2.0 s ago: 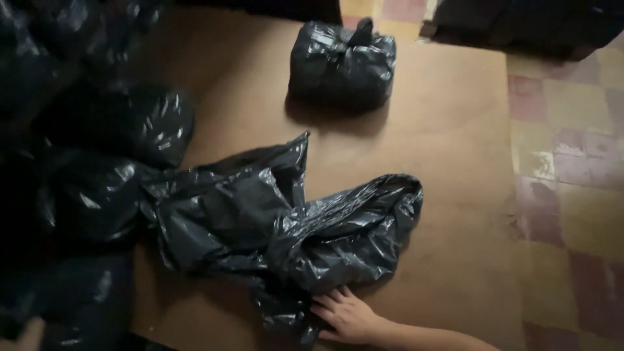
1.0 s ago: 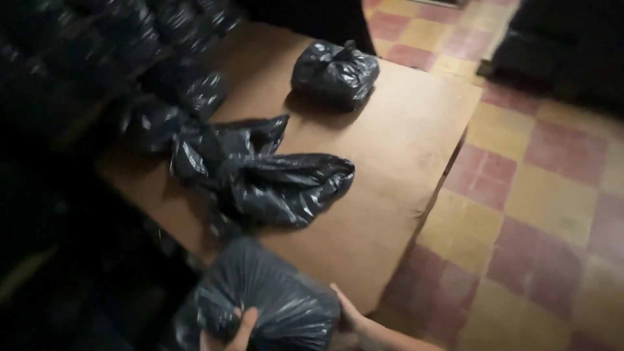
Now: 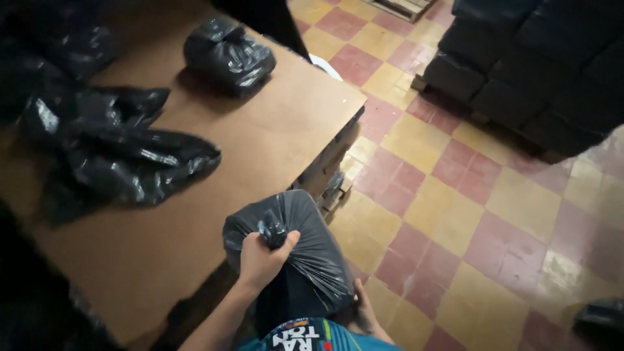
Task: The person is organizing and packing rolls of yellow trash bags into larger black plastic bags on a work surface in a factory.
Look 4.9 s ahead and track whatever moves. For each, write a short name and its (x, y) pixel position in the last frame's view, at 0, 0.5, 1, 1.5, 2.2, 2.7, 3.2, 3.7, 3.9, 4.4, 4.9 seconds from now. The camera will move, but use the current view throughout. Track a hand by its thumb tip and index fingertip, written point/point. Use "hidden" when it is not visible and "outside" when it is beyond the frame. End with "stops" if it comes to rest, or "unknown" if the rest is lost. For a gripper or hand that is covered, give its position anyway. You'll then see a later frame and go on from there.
black bag filled with yellow rolls: (290, 258) (261, 134) (254, 116) (252, 119) (241, 122) (250, 129) (255, 129) (253, 131) (252, 132) (250, 136) (250, 125)
left hand: (296, 234)/(280, 256) (249, 91)/(243, 104) (251, 128)/(240, 115) (249, 110)/(231, 98) (268, 144)/(266, 142) (255, 127)/(245, 123) (251, 127)/(249, 121) (243, 121)/(245, 121) (252, 117)/(249, 113) (251, 117)/(251, 116) (247, 112)/(249, 110)
right hand: (352, 308)/(328, 308) (317, 146)/(294, 157) (276, 107)/(266, 88) (260, 113)/(258, 113) (266, 118)/(270, 119) (257, 122)/(252, 120) (250, 126)/(252, 126) (252, 121)/(251, 121) (254, 124)/(250, 123) (256, 123)/(247, 123) (256, 122)/(256, 119)

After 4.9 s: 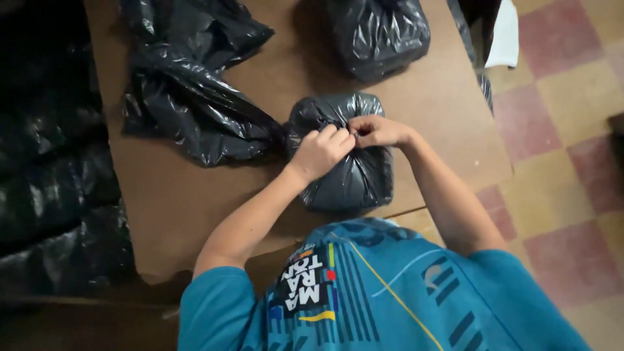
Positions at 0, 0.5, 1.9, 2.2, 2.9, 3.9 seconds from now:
left hand: (346, 141)/(349, 141) (345, 147)/(342, 146) (343, 140)/(341, 144) (341, 161)/(333, 157) (336, 160)/(334, 157) (332, 147)/(330, 147)
right hand: (352, 144)/(354, 140) (352, 147)/(357, 146) (342, 149)/(340, 145) (346, 150)/(347, 145) (348, 149)/(348, 147) (348, 157)/(354, 149)

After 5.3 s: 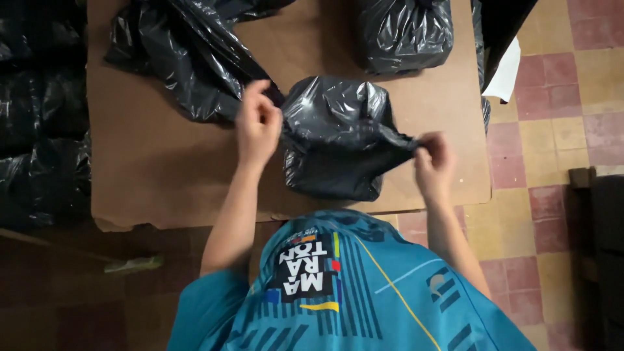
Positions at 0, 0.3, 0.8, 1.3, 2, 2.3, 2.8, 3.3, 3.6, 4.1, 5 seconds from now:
black bag filled with yellow rolls: (337, 138) (344, 137) (335, 139) (337, 133) (340, 132) (341, 136) (351, 139) stops
empty black plastic bag: (200, 63) (200, 63) (200, 63) (200, 63) (200, 63) (200, 63) (206, 63) (145, 92) (161, 79) (133, 89) (171, 130)
left hand: (274, 112)/(265, 82) (329, 150)/(330, 141) (339, 171)/(339, 162) (347, 166)/(337, 160) (320, 168)/(315, 170) (295, 184)/(286, 155) (227, 126)/(214, 100) (97, 78)/(91, 75) (33, 69)/(43, 79) (82, 99)/(90, 83) (194, 149)/(180, 123)
right hand: (421, 150)/(421, 140) (419, 158)/(429, 147) (376, 158)/(367, 148) (345, 151)/(354, 133) (373, 161)/(390, 163) (392, 163)/(409, 164) (330, 160)/(329, 152) (211, 100)/(214, 86) outside (173, 138)/(185, 123) (224, 132)/(216, 111)

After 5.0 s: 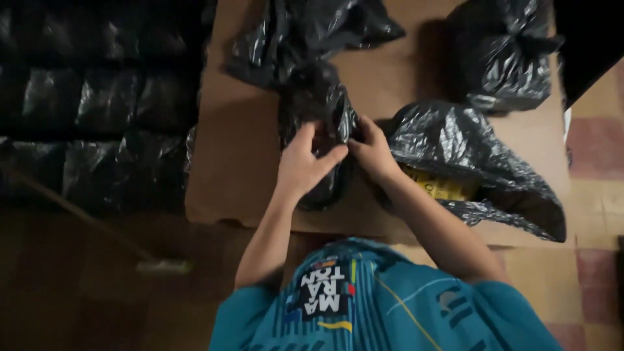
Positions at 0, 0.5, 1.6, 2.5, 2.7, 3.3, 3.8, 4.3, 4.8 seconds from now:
empty black plastic bag: (317, 132) (340, 161) (222, 181) (261, 138) (280, 150) (295, 135) (315, 122) (329, 119) (355, 128)
left hand: (350, 149)/(327, 126) (253, 177)/(253, 169) (81, 136)/(89, 133) (234, 121)/(234, 109) (284, 166)/(290, 159) (270, 174)/(278, 139) (233, 134)/(219, 135) (269, 150)/(274, 133) (302, 177)/(307, 179)
right hand: (346, 142)/(346, 122) (409, 155)/(422, 132) (335, 205)/(309, 171) (283, 110)/(297, 90) (253, 106)/(284, 77) (334, 82)/(332, 71) (409, 61)/(403, 64) (402, 80)/(398, 77) (447, 129)/(456, 115)

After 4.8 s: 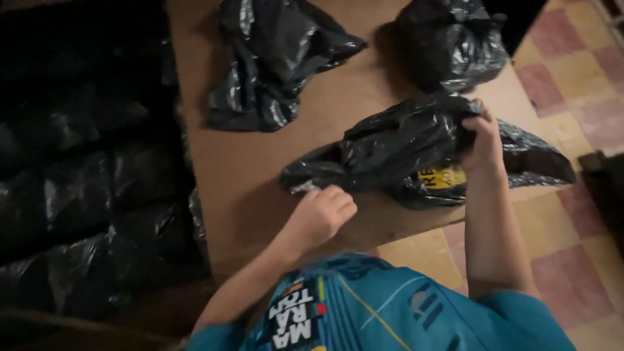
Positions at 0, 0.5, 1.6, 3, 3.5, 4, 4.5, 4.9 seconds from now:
empty black plastic bag: (385, 148) (391, 171) (376, 191) hidden (391, 206) (340, 131) (263, 121) (277, 171)
left hand: (347, 209)/(351, 210) (396, 216)/(395, 190) (419, 244)/(419, 241) unknown
right hand: (462, 122)/(466, 108) (490, 160)/(493, 153) (514, 189)/(504, 166) (421, 192)/(428, 147) (472, 177)/(468, 160) (472, 81)/(470, 80) (388, 138)/(390, 117) (374, 187)/(376, 164)

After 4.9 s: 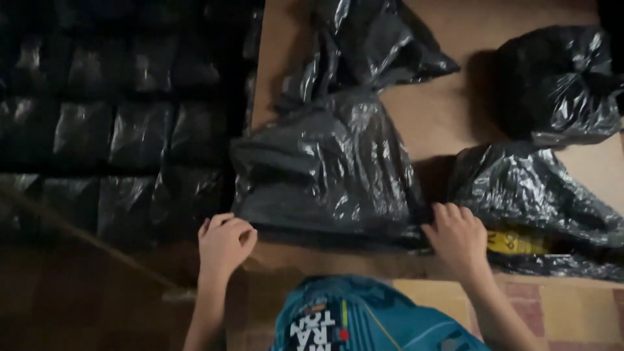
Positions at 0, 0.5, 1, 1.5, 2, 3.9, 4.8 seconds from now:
empty black plastic bag: (327, 175) (330, 192) (330, 192) (330, 192) (330, 192) (330, 192) hidden
empty black plastic bag: (371, 49) (371, 49) (363, 26) (350, 52) (328, 139) (314, 87) (317, 170)
left hand: (254, 234)/(252, 232) (284, 141)/(273, 134) (310, 98)/(301, 86) (285, 52)/(264, 33) (238, 213)/(219, 195) (142, 55)/(149, 62) (212, 138)/(215, 115)
right hand: (426, 229)/(437, 206) (397, 108)/(400, 96) (432, 6)/(435, 9) (390, 109)/(385, 97) (397, 244)/(401, 229) unknown

